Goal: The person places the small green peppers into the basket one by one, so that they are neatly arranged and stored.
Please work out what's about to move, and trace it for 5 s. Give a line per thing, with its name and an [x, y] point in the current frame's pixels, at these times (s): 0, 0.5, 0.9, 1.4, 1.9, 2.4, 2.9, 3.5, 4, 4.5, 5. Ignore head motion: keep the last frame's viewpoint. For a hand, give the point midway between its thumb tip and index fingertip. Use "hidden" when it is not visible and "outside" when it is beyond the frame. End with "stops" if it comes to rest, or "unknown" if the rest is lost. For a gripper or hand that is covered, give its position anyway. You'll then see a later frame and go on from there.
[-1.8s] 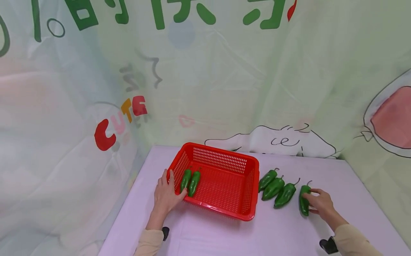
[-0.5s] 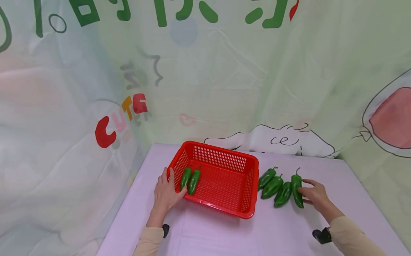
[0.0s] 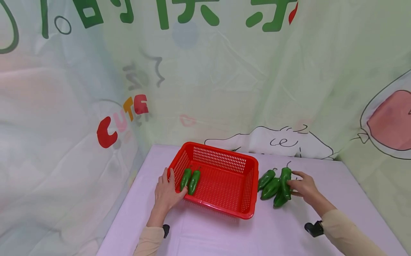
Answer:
small green pepper: [286, 183] [270, 173] [254, 167] [237, 166] [227, 166] [217, 167] [212, 172] [209, 177] [206, 181] [202, 183] [203, 184]
right hand: [300, 176] [284, 167] [267, 160] [250, 159] [239, 159] [229, 160] [224, 165] [220, 170] [217, 173] [216, 173] [219, 169]

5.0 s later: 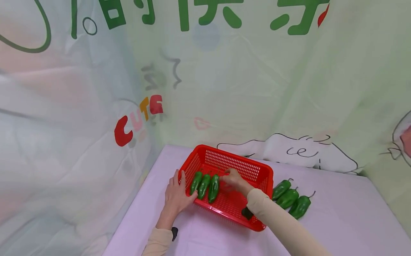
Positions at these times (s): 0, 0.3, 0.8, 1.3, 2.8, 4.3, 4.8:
small green pepper: [300, 207] [300, 207] [300, 207] [300, 207] [300, 207] [309, 203] [300, 191]
right hand: [232, 175] [235, 173] [242, 170] [264, 166] [321, 199] [319, 189] [308, 177]

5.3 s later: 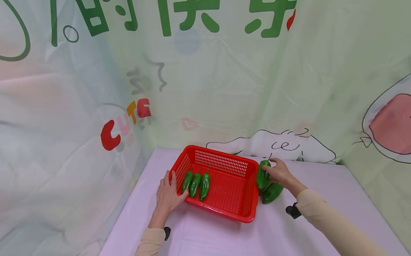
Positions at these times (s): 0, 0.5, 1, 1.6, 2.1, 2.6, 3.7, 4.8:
small green pepper: [263, 174] [249, 172] [230, 173] [219, 178] [216, 183] [217, 187] stops
right hand: [277, 164] [261, 161] [242, 162] [231, 167] [228, 172] [228, 176] [233, 167] [271, 158]

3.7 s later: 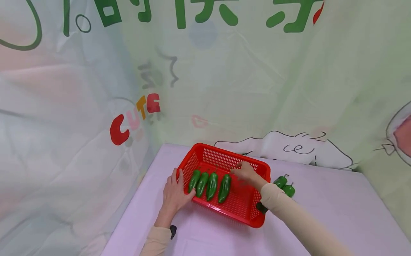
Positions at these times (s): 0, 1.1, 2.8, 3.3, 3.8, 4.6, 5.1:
small green pepper: [287, 191] [287, 191] [282, 199] [282, 199] [283, 194] [286, 184] [272, 179]
right hand: [244, 169] [285, 162] [295, 186] [294, 187] unknown

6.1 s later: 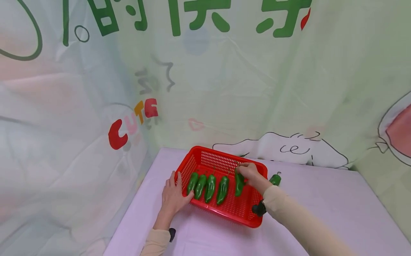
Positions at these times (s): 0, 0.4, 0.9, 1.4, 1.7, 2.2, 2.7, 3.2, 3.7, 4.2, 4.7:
small green pepper: [240, 182] [235, 185] [235, 189] [232, 194] stops
right hand: [247, 168] [243, 174] [243, 179] [239, 182] [240, 180] [245, 165] [259, 158] [278, 156] [287, 160] [287, 169] [285, 173]

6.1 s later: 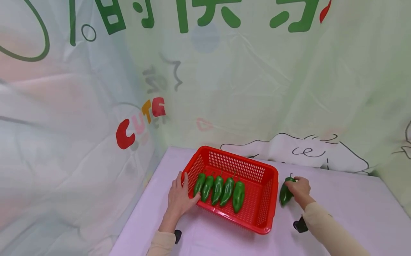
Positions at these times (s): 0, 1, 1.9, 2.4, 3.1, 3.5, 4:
small green pepper: [286, 191] [289, 181] [267, 179] [253, 182] [249, 194] [250, 197] [249, 199]
right hand: [302, 180] [302, 169] [279, 167] [264, 170] [261, 182] [260, 187] [261, 189]

